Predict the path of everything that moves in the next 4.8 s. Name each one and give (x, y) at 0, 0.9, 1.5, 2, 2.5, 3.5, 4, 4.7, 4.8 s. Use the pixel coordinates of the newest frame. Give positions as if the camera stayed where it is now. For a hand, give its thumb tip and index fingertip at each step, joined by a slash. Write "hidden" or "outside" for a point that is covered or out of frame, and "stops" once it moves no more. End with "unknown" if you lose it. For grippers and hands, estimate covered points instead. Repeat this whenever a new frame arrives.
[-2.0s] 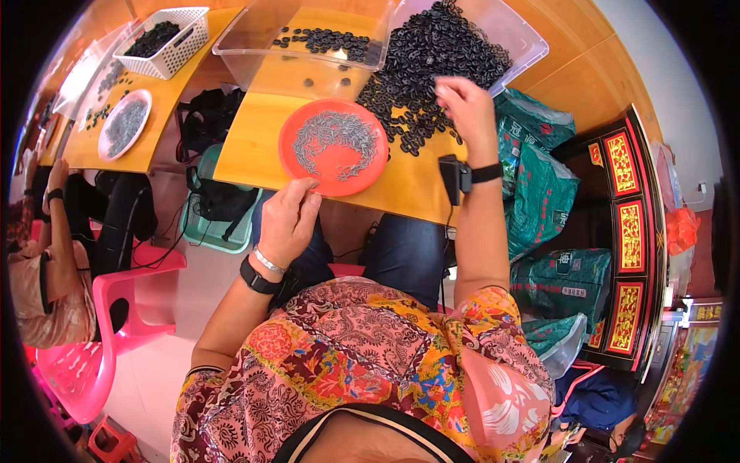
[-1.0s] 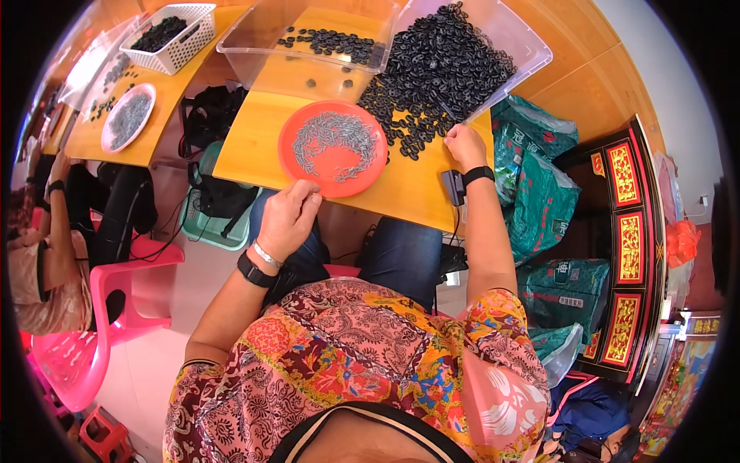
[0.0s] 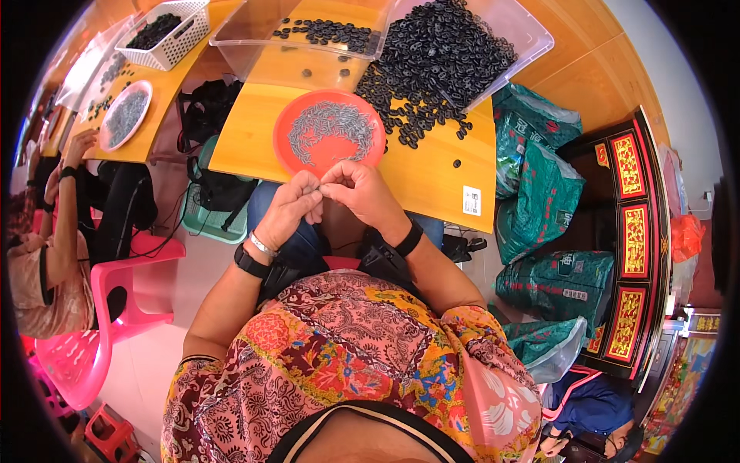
small black plastic insert: (320, 188) (311, 184) (299, 174) (299, 172) (300, 171) (301, 170) (298, 169) stops
thin silver metal spring: hidden hidden hidden hidden hidden hidden (334, 116) (301, 173) (302, 172)
left hand: (317, 192)/(320, 195) (308, 186)/(310, 191) (298, 175)/(301, 180) (299, 175)/(302, 179) (300, 174)/(304, 178) (301, 176)/(304, 177) (294, 171)/(300, 175) stops
right hand: (324, 188)/(326, 185) (424, 92)/(421, 81) (340, 131)/(331, 127) (345, 123)/(345, 123) (332, 121)/(335, 120) (326, 122)/(331, 120) (339, 118)/(335, 117) (306, 163)/(306, 167) (306, 163)/(307, 166)

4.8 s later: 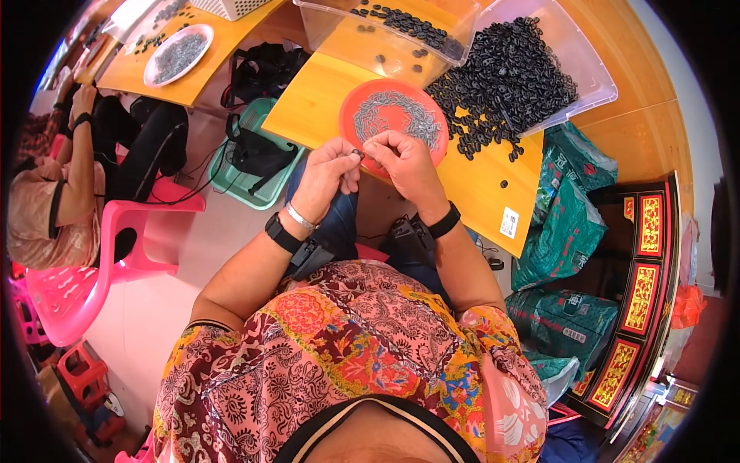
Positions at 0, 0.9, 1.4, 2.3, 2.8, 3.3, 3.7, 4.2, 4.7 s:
black oval plastic shell: hidden hidden hidden hidden hidden (459, 141) (430, 143) (380, 147) (372, 149)
right hand: (369, 146)/(368, 149) (369, 144)/(371, 146) (364, 150)/(366, 153) (457, 144)/(459, 140) (460, 142)/(460, 142) (464, 142)/(460, 133) (439, 143)/(431, 134) (388, 151)/(381, 138) (380, 153)/(374, 145)

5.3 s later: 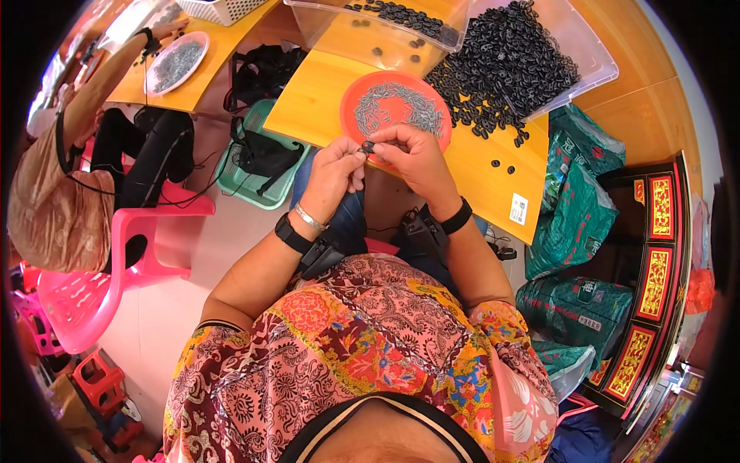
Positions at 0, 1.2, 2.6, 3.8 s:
black oval plastic shell: (368, 147) (367, 149) (381, 157) (364, 169)
left hand: (360, 154)/(362, 159) (359, 156)/(362, 161) (372, 165)/(373, 155) (361, 170)/(361, 165)
right hand: (379, 148)/(372, 142) (377, 150)/(371, 145) (381, 173)/(383, 150) (368, 184)/(364, 162)

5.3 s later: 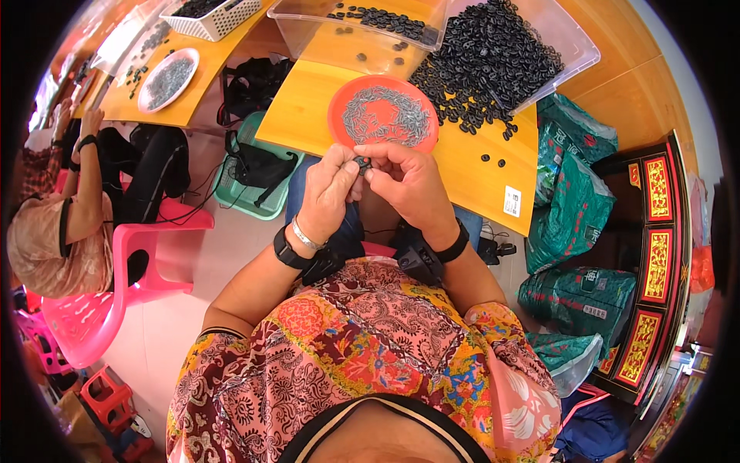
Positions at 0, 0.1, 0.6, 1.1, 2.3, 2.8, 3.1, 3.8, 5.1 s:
left hand: (351, 162)/(357, 172) (353, 162)/(356, 173) (352, 163)/(355, 172) (352, 163)/(356, 173) (355, 165)/(359, 173) (362, 172)/(361, 164) (367, 180)/(367, 164) (357, 179)/(360, 169) (364, 167)/(362, 165)
right hand: (367, 174)/(356, 152) (368, 174)/(356, 151) (367, 176)/(356, 153) (365, 177)/(359, 153) (367, 178)/(360, 157) (375, 175)/(366, 153) (379, 178)/(367, 156) (368, 180)/(359, 165) (472, 134)/(473, 130)

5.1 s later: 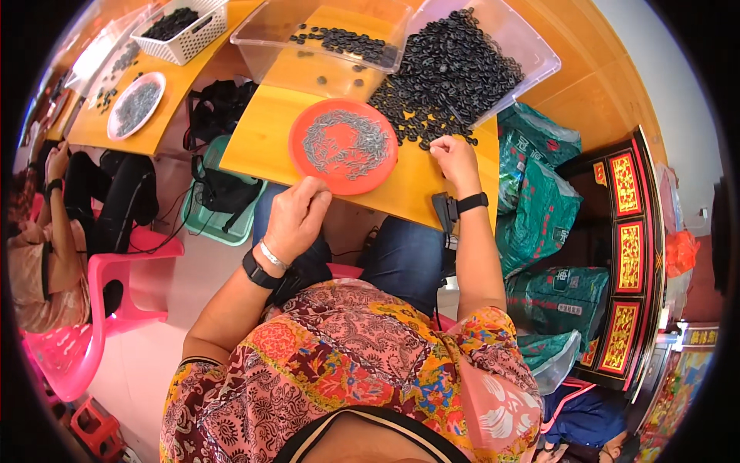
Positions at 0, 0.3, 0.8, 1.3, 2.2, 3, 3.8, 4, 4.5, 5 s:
small black plastic insert: hidden hidden hidden hidden (340, 195) (313, 175) stops
thin silver metal spring: hidden hidden hidden hidden hidden hidden (356, 130) (338, 160) (317, 176) (316, 179)
left hand: (326, 194)/(324, 192) (323, 195)/(321, 193) (324, 195)/(322, 194) (327, 193)/(324, 191) (338, 204)/(336, 204) (311, 178)/(314, 182) (304, 174)/(308, 178) (304, 176)/(309, 180) (306, 179)/(310, 185) (309, 183)/(312, 186)
right hand: (433, 151)/(435, 147) (431, 140)/(433, 136) (422, 140)/(429, 141) (421, 139)/(427, 137) (348, 195)/(347, 189) (357, 135)/(361, 133) (363, 131)/(359, 128) (349, 157)/(344, 153) (327, 169)/(325, 172) (324, 170)/(322, 175)

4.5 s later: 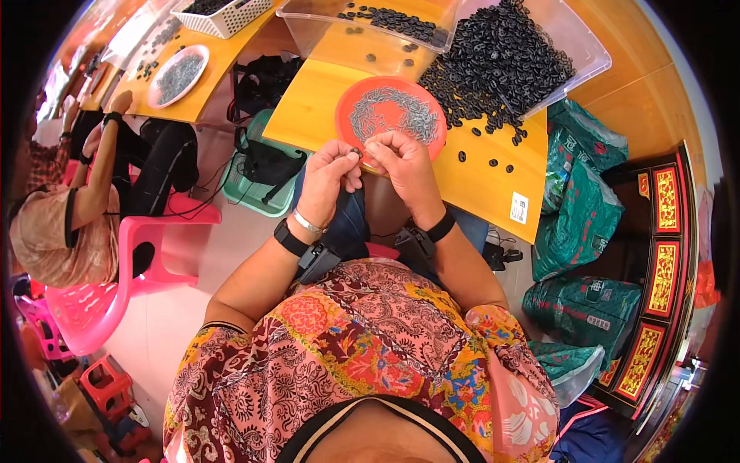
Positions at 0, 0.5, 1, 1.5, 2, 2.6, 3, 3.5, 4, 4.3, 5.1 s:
small black plastic insert: (355, 152) (354, 153) (355, 153) (351, 153) (353, 149) (365, 162) stops
black oval plastic shell: (461, 156) (461, 156) (461, 156) (461, 156) (461, 156) (461, 156) (463, 154) (465, 152) (467, 150) (460, 143) (381, 146)
left hand: (350, 153)/(353, 159) (353, 157)/(355, 161) (352, 155)/(355, 161) (349, 157)/(355, 163) (349, 152)/(353, 155) (361, 166)/(363, 170) stops
right hand: (372, 144)/(370, 148) (369, 145)/(367, 150) (367, 147)/(364, 152) (361, 150)/(359, 156) (365, 154)/(363, 145) (375, 165)/(374, 164) (420, 156)/(421, 155) (465, 154)/(467, 153) (468, 155)/(466, 144) (465, 151)/(459, 134) (393, 143)/(391, 140)

